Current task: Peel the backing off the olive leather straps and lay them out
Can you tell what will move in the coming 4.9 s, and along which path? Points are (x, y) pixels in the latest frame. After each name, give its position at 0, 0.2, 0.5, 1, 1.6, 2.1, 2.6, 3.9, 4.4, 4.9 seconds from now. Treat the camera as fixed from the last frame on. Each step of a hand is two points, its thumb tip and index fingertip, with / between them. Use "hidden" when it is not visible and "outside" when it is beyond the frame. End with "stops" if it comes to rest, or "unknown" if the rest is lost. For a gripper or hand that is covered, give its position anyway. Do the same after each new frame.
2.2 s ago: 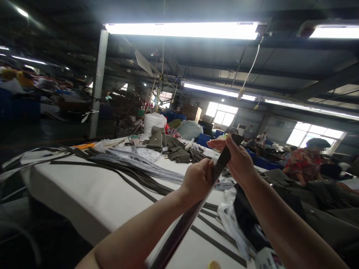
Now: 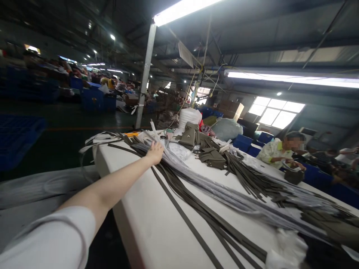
translucent plastic sleeve: hidden hidden hidden hidden outside outside outside (148, 239) outside outside
left hand: (162, 155)/(164, 150) (174, 197)/(176, 189) (180, 236)/(180, 219) (177, 241)/(174, 221) (175, 244)/(171, 224) stops

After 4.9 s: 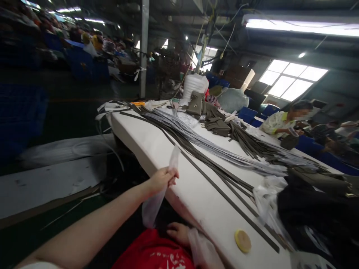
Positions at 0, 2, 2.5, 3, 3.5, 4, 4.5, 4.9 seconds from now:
translucent plastic sleeve: (154, 205) (190, 214) (196, 216) (192, 215) (189, 222) (201, 222) (186, 201) (190, 197)
left hand: (176, 165)/(175, 176) (198, 197)/(199, 200) (198, 206)/(205, 213) (206, 211)/(201, 218) (208, 212)/(203, 219) (204, 228)/(208, 236) (194, 208)/(190, 219) (194, 203)/(189, 216)
right hand: (165, 233)/(162, 233) (208, 201)/(203, 197) (212, 199)/(206, 191) (208, 203)/(206, 201) (211, 205)/(212, 205) (200, 201)/(204, 213) (226, 201)/(226, 191) (243, 204)/(242, 197)

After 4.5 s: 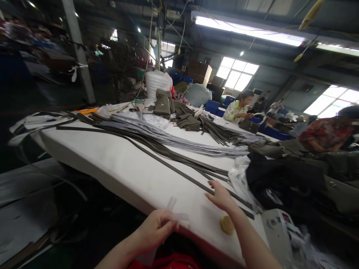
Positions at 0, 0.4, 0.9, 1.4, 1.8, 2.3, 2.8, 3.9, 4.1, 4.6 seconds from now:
translucent plastic sleeve: (168, 217) (172, 209) (172, 211) (175, 212) (175, 215) (177, 215) (176, 214) (168, 225) (167, 226) (174, 229)
pair of olive leather straps: hidden (195, 170) (190, 161) (184, 158) (178, 159) (188, 165) (218, 171) (179, 197) (179, 196) (183, 198)
right hand: (208, 195)/(207, 185) (223, 191)/(221, 185) (208, 172)/(205, 166) (199, 167)/(196, 160) (197, 169)/(195, 164) (205, 181)/(205, 178) (210, 169)/(215, 174) (200, 179)/(196, 176) (198, 181)/(195, 178) (196, 187)/(192, 185)

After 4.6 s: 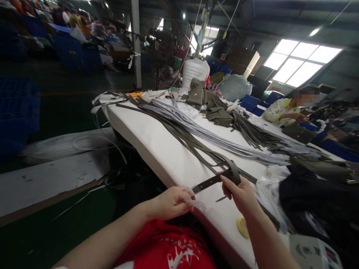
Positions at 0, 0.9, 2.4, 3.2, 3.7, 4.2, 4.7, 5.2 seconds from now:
translucent plastic sleeve: (194, 205) (201, 206) (180, 208) (184, 219) (187, 216) (177, 211) (200, 193) (201, 193)
pair of olive leather straps: (225, 172) (216, 177) (221, 176) (238, 176) (225, 175) (207, 174) (212, 185) (214, 174)
left hand: (194, 205)/(190, 214) (202, 206)/(195, 221) (197, 189)/(196, 199) (206, 205)/(204, 214) (206, 197)/(207, 210) (197, 184)/(203, 184) (201, 197)/(202, 189) (203, 187)/(201, 199)
right hand: (221, 176)/(216, 175) (208, 185)/(203, 184) (216, 183)/(211, 184) (276, 158)/(248, 166) (247, 161)/(222, 163) (212, 173)/(209, 171) (215, 175)/(211, 176) (214, 174)/(202, 178)

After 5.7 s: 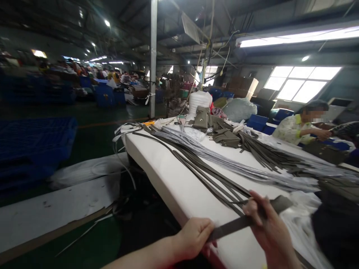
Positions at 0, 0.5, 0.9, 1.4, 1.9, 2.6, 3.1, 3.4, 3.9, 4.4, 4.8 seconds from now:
translucent plastic sleeve: (206, 239) (205, 231) (202, 233) (195, 242) (204, 236) (220, 223) (229, 239) (231, 241) (233, 234) (241, 225) (260, 229)
pair of olive leather straps: (241, 223) (234, 212) (230, 213) (227, 217) (228, 218) (259, 193) (268, 205) (262, 201) (270, 191) (285, 180) (297, 197)
left hand: (215, 223)/(213, 244) (215, 213)/(215, 232) (211, 215)/(209, 234) (211, 217)/(208, 235) (216, 217)/(216, 237) (248, 189)/(246, 207) (254, 202)/(252, 220) (266, 188)/(266, 202) (274, 175)/(274, 191) (289, 167)/(283, 184) (313, 181)/(310, 199)
right hand: (265, 197)/(254, 194) (239, 193)/(227, 197) (238, 193)/(231, 197) (244, 192)/(239, 203) (239, 196)/(232, 198) (279, 157)/(265, 159) (306, 157)/(285, 156) (266, 175)/(249, 180) (289, 155)/(268, 172) (348, 120)/(303, 144) outside/(314, 147)

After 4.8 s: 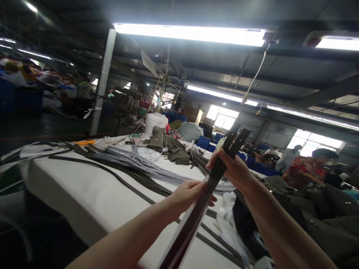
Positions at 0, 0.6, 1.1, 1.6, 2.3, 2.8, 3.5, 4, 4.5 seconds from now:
translucent plastic sleeve: (188, 228) (192, 252) (184, 254) (179, 232) (184, 231) (183, 232) (183, 233) (182, 240) (210, 200)
pair of olive leather straps: (205, 194) (211, 208) (208, 206) (197, 203) (197, 206) (191, 216) (188, 224) (187, 231) (210, 200)
left hand: (210, 181)/(214, 194) (216, 203)/(218, 211) (207, 196)/(212, 214) (206, 170)/(209, 188) (211, 167)/(208, 182) (206, 175)/(207, 190) (204, 175)/(207, 186) (207, 173)/(205, 188) outside
right hand: (220, 149)/(211, 161) (222, 155)/(216, 166) (223, 150)/(216, 162) (212, 149)/(206, 162) (223, 136)/(226, 126) (216, 151)/(213, 146) (214, 165)/(207, 164) (180, 244)/(180, 249) unknown

